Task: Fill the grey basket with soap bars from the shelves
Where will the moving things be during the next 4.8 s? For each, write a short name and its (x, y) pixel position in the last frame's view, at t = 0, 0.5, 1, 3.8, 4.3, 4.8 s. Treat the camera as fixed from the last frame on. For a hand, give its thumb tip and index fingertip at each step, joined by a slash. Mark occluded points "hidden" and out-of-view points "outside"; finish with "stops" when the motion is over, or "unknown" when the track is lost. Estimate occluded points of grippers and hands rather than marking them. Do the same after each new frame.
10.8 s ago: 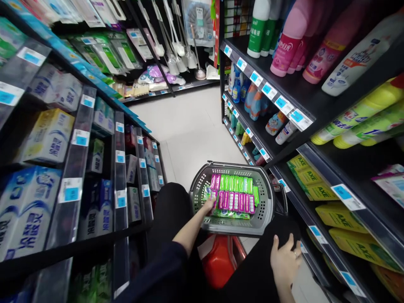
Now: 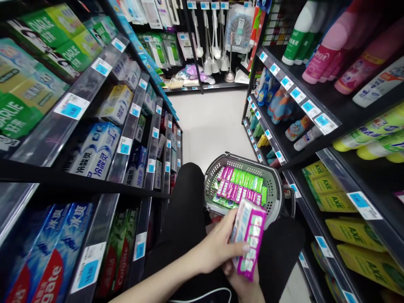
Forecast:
magenta wrapped soap bar: (248, 238) (218, 179) hidden hidden hidden hidden
magenta wrapped soap bar: hidden hidden hidden (230, 238) (221, 196) (217, 177)
left hand: (246, 249)/(247, 211) (221, 176)/(219, 181) unknown
right hand: (244, 235)/(226, 243) (277, 230)/(283, 228) (282, 233)/(290, 227) (238, 233)/(234, 249) (283, 230)/(283, 230) (284, 228)/(285, 228)

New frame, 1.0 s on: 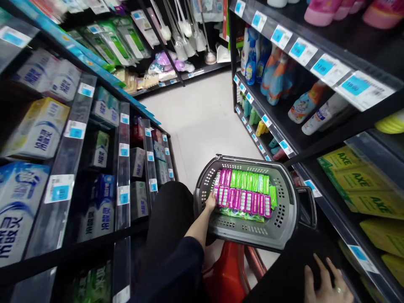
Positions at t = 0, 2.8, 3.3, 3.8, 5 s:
magenta wrapped soap bar: hidden outside (218, 218) (214, 186) (212, 188)
right hand: (308, 266)/(317, 253) (243, 300)/outside (309, 262)/(308, 256) (311, 260)/(311, 256) (312, 263)/(311, 259)

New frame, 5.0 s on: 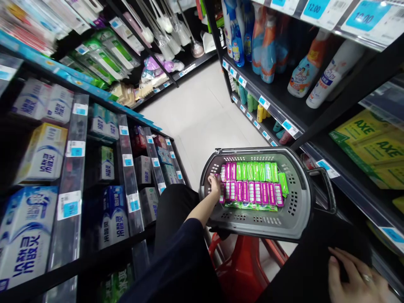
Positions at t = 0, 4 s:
left hand: (224, 184)/(220, 175) (223, 194)/(229, 177)

